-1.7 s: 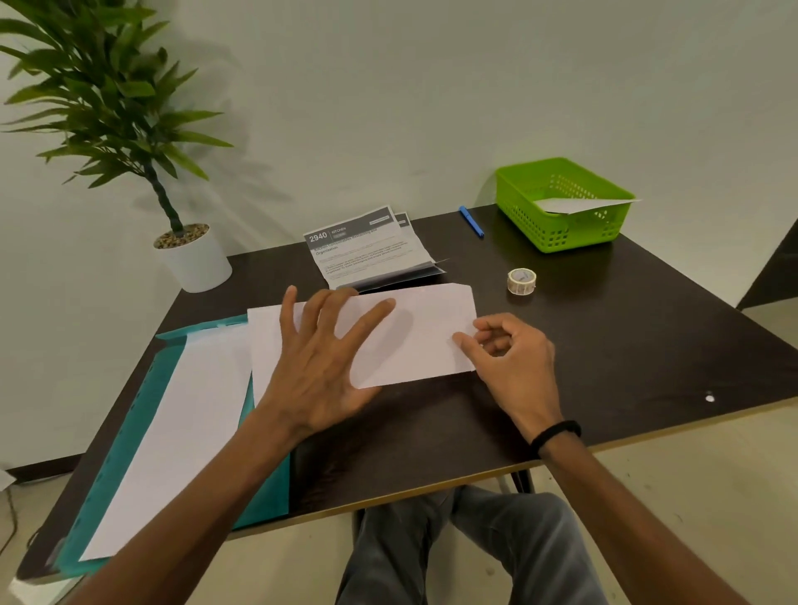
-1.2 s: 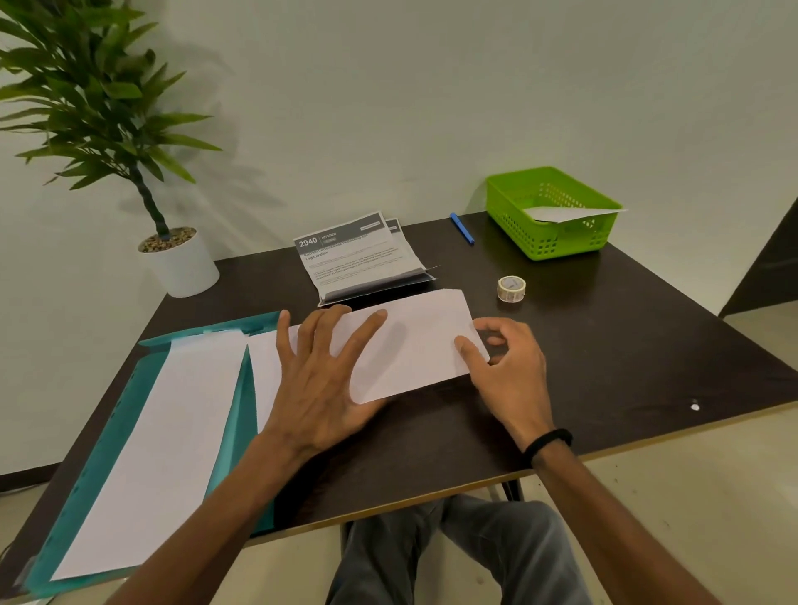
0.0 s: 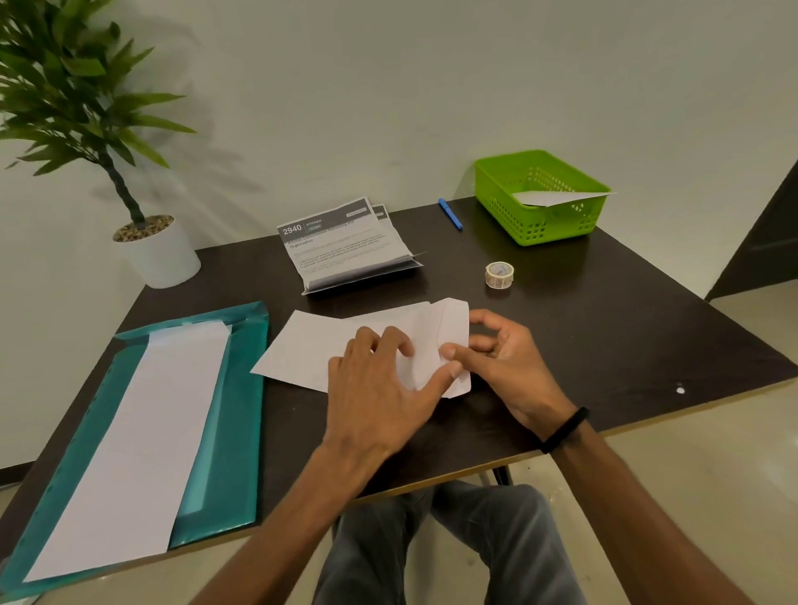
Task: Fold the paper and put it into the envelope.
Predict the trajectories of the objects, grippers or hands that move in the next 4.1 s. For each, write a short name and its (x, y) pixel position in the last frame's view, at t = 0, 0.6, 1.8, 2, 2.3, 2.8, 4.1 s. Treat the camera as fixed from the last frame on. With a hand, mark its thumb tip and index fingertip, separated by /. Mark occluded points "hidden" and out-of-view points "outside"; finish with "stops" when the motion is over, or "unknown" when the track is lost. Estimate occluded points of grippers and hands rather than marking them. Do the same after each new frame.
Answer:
white envelope: (362, 352) (359, 353) (366, 345) (363, 360) (351, 361) (334, 371) (200, 360)
folded white paper: (389, 312) (389, 312) hidden hidden hidden hidden (367, 334)
left hand: (455, 363)/(411, 347) (449, 366)/(416, 378) (422, 415)/(417, 295) (387, 414)/(388, 302) (384, 417)/(381, 303) (373, 421)/(367, 307) (248, 406)/(229, 294)
right hand: (445, 348)/(449, 318) (441, 349)/(440, 330) (437, 348)/(449, 320) (431, 352)/(439, 319) (454, 331)/(477, 317) (439, 299)/(403, 311) (378, 336)/(404, 295)

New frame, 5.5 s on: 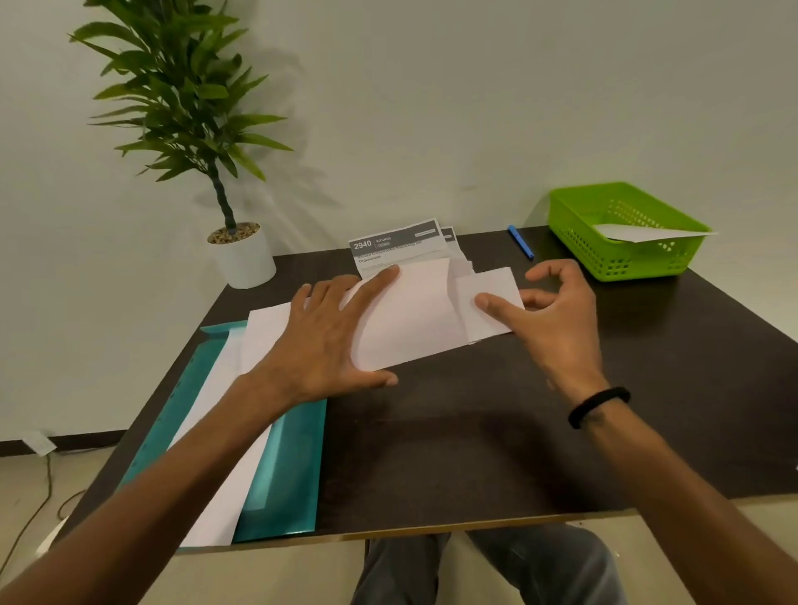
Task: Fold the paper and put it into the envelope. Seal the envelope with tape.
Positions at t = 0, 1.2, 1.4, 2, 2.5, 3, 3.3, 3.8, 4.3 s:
white envelope: (362, 324) (349, 364) (375, 372) (452, 388) (460, 405) (464, 412) (492, 397) (492, 372) (477, 243)
left hand: (399, 376)/(386, 268) (443, 373)/(426, 270) (471, 376)/(440, 274) (456, 295)/(455, 291) (445, 306)/(450, 294) (467, 305)/(459, 295) (454, 303)/(448, 288) (430, 286)/(434, 270) (349, 244)/(386, 263)
right hand: (480, 296)/(528, 277) (438, 331)/(434, 325) (459, 319)/(455, 315) (473, 302)/(469, 289) (484, 307)/(479, 300) (472, 309)/(477, 303) (492, 300)/(495, 285) (481, 313)/(485, 300) (517, 242)/(514, 249)

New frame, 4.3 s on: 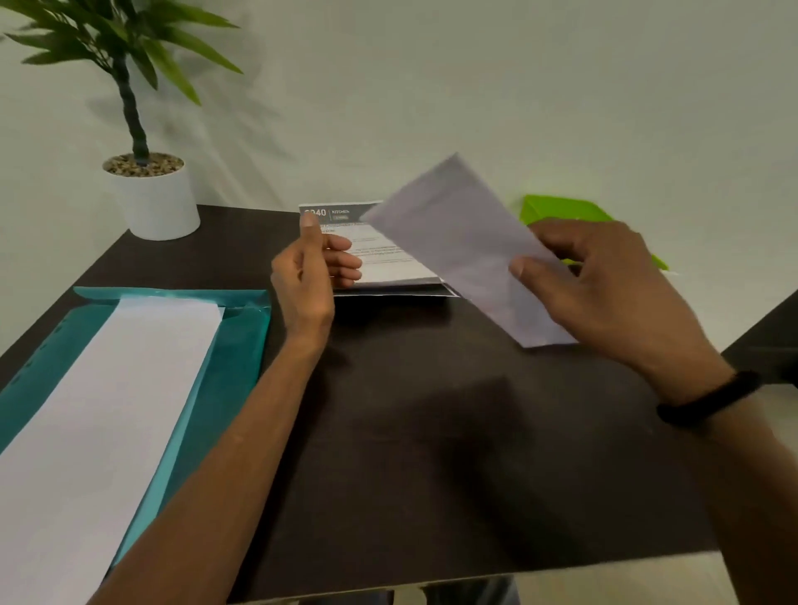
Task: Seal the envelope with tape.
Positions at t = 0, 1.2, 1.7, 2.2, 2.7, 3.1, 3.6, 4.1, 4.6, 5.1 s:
white envelope: (471, 250) (429, 356) stops
small patterned tape roll: hidden (508, 307) (446, 305) (439, 303) (438, 307) (435, 308) (439, 309) (426, 307) (421, 308) hidden
small stamp-patterned piece of tape: hidden hidden hidden hidden hidden hidden hidden (484, 295) (462, 300) (440, 314)
left hand: (307, 216)/(348, 247) (449, 335)/(445, 319) (448, 320)/(446, 298) (441, 314)/(441, 306) (434, 322)/(438, 307) (433, 322)/(436, 308) (430, 321)/(433, 306) (435, 315)/(423, 309) (438, 302)/(432, 299) (435, 309)/(433, 298)
right hand: (520, 259)/(513, 265) (489, 308)/(520, 280) (443, 321)/(455, 294) (447, 312)/(452, 298) (445, 316)/(452, 316) (444, 317)/(453, 309) (452, 310)/(460, 305) (490, 296)/(494, 288) (465, 308)/(472, 294) (448, 312)/(455, 295)

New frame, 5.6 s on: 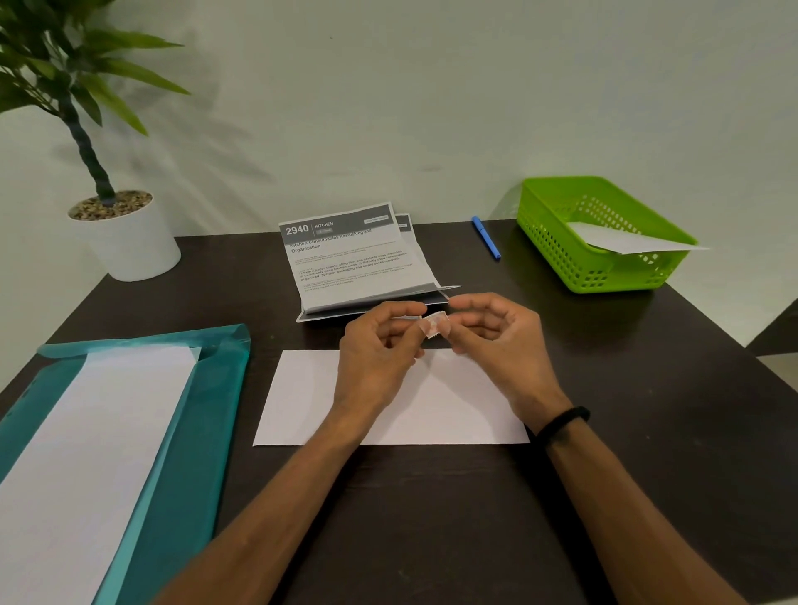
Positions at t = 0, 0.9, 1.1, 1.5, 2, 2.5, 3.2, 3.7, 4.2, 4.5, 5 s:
small stamp-patterned piece of tape: (435, 324) (437, 330) (415, 322) (428, 329) (428, 331) (431, 332) (432, 331) (443, 336) (447, 337) (442, 333) (442, 330)
left hand: (427, 322)/(425, 309) (427, 326)/(424, 308) (407, 317)/(405, 299) (437, 326)/(421, 311) (438, 327)/(425, 318) (442, 331)/(429, 322) (439, 327)/(429, 320) (445, 334)/(438, 329) (448, 335)/(443, 329) (441, 327)/(435, 322) (438, 325)/(429, 318)
right hand: (441, 325)/(451, 304) (442, 330)/(460, 316) (463, 312)/(483, 304) (441, 337)/(449, 318) (439, 346)/(443, 324) (440, 341)/(446, 326) (438, 339)/(445, 339) (443, 337)/(451, 352) (443, 340)/(453, 355) (439, 333)/(458, 353) (448, 330)/(466, 320)

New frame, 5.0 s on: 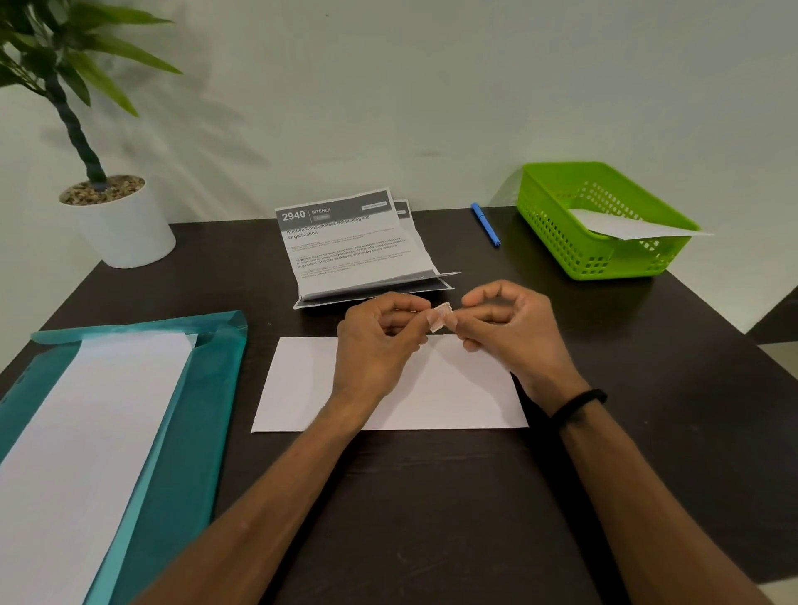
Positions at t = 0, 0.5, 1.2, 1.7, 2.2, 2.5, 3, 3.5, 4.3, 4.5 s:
small stamp-patterned piece of tape: (440, 317) (497, 331) (494, 348) (492, 350) (490, 350) (489, 351) (492, 351) (490, 348) (496, 360) (495, 364)
left hand: (436, 311)/(427, 305) (469, 349)/(466, 324) (489, 372)/(493, 335) (489, 369)/(488, 343) (489, 370)/(490, 347) (492, 371)/(490, 350) (490, 375)/(485, 353) (493, 375)/(485, 352) (350, 424)/(344, 336) (357, 415)/(332, 358)
right hand: (446, 316)/(465, 306) (496, 330)/(501, 328) (491, 345)/(493, 335) (488, 348)/(491, 338) (488, 345)/(487, 336) (487, 347)/(489, 338) (484, 337)/(503, 329) (495, 365)/(499, 339) (518, 417)/(527, 379) (524, 423)/(535, 389)

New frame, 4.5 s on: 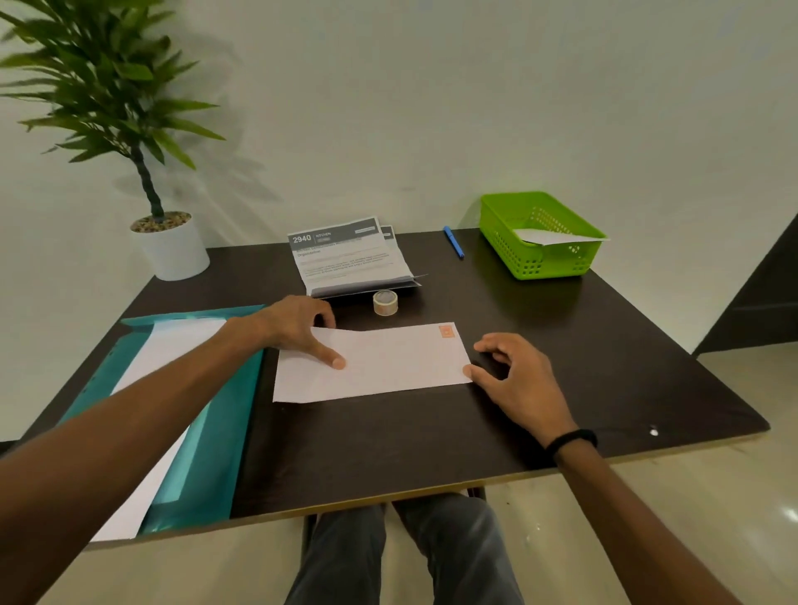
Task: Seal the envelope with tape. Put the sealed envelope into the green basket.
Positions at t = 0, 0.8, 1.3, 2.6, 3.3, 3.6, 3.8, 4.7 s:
white envelope: (373, 362) (462, 266) (552, 195) (551, 233) stops
small stamp-patterned piece of tape: (446, 331) (528, 174) (547, 96) hidden hidden hidden hidden hidden
white envelope: (150, 399) (150, 399) (150, 399) (150, 399) (150, 399) (150, 399) (150, 399) (167, 418)
left hand: (348, 363)/(332, 334) (424, 250)/(407, 259) (513, 223)/(510, 223) (547, 239)/(537, 234) (438, 259)/(434, 254) (391, 268)/(388, 262) (362, 290)/(359, 286) (200, 373)/(120, 358)
right hand: (467, 370)/(476, 348) (454, 342)/(461, 340) (579, 279)/(584, 274) (601, 242)/(615, 237) (542, 255)/(547, 257) (529, 267)/(525, 266) (487, 286)/(487, 286) (204, 404)/(228, 382)

